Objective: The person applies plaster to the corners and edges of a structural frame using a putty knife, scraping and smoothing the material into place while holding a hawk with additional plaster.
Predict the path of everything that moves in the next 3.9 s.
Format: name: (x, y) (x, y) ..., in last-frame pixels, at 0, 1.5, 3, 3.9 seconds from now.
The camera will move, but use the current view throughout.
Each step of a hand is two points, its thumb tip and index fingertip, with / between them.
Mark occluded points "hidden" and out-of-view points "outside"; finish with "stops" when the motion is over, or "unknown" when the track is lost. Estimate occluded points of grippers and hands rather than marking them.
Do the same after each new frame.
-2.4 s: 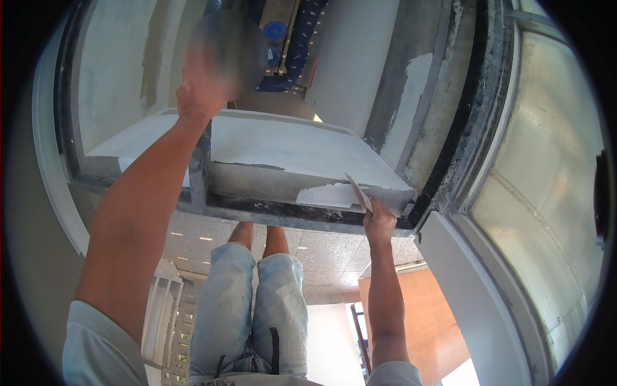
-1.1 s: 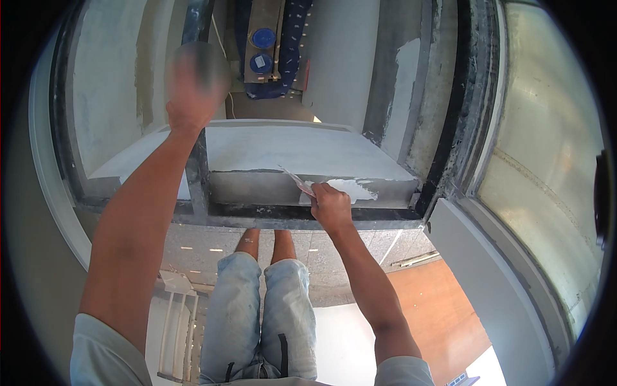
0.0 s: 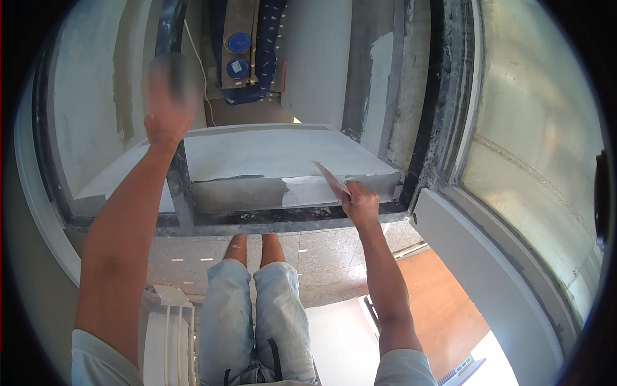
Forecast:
red plaster scraper: (333, 180) (373, 195) (338, 180) (388, 176)
right hand: (345, 191)/(348, 189) (382, 207)/(395, 187) (314, 190)/(324, 187) (373, 183)/(378, 182)

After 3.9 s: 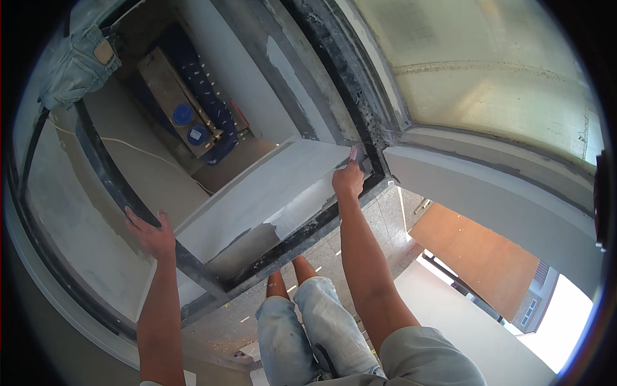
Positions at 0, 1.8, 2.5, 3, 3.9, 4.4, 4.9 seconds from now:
red plaster scraper: (353, 156) (241, 241) (354, 156) (322, 167) (308, 188) (327, 141) (338, 150)
right hand: (342, 172)/(349, 166) (251, 254)/(254, 235) (343, 175)/(348, 170) (316, 194)/(324, 177) (299, 211)/(311, 198) (331, 148)/(327, 141) (333, 155)/(335, 154)

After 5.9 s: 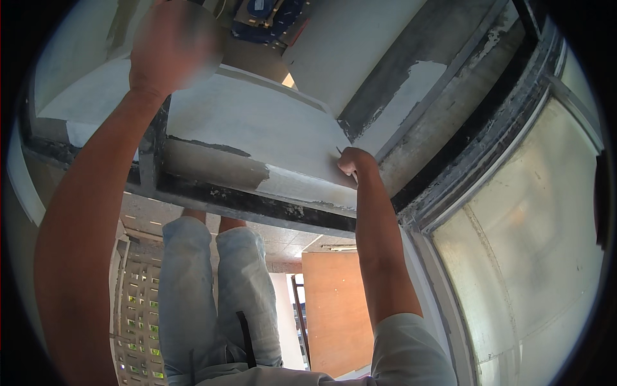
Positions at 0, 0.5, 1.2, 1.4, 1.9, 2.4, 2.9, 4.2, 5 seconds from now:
red plaster scraper: (348, 165) (356, 165) (337, 187) (282, 172) (331, 173) (349, 168) (231, 128) (313, 223) (307, 254)
left hand: (199, 36)/outside (191, 34)/outside (197, 32)/outside (196, 34)/outside (196, 34)/outside (209, 40)/outside (211, 44)/outside (204, 36)/outside (194, 114)/(196, 106)
right hand: (346, 168)/(344, 170) (346, 186)/(354, 172) (322, 201)/(337, 187) (269, 188)/(287, 172) (327, 195)/(336, 172) (339, 153)/(345, 169) (235, 134)/(243, 128) (316, 249)/(323, 213) (308, 272)/(313, 248)

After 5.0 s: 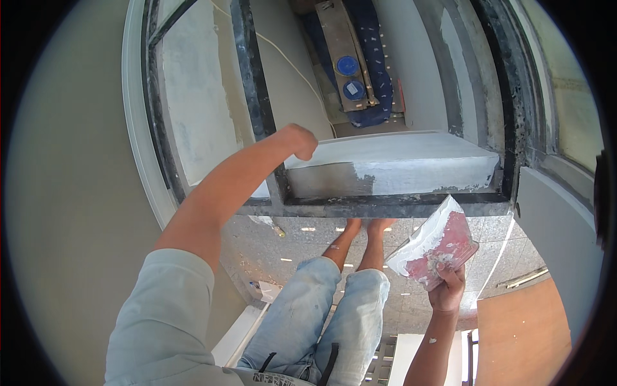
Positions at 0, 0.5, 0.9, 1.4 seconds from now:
red plaster scraper: (435, 245) (409, 226) (363, 211) (308, 186)
left hand: (299, 150)/(301, 147) (343, 234)/(344, 229) (342, 219)/(352, 219) (268, 165)/(285, 180)
right hand: (439, 266)/(444, 239) (417, 247)/(419, 221) (383, 231)/(401, 209) (347, 191)/(340, 182)

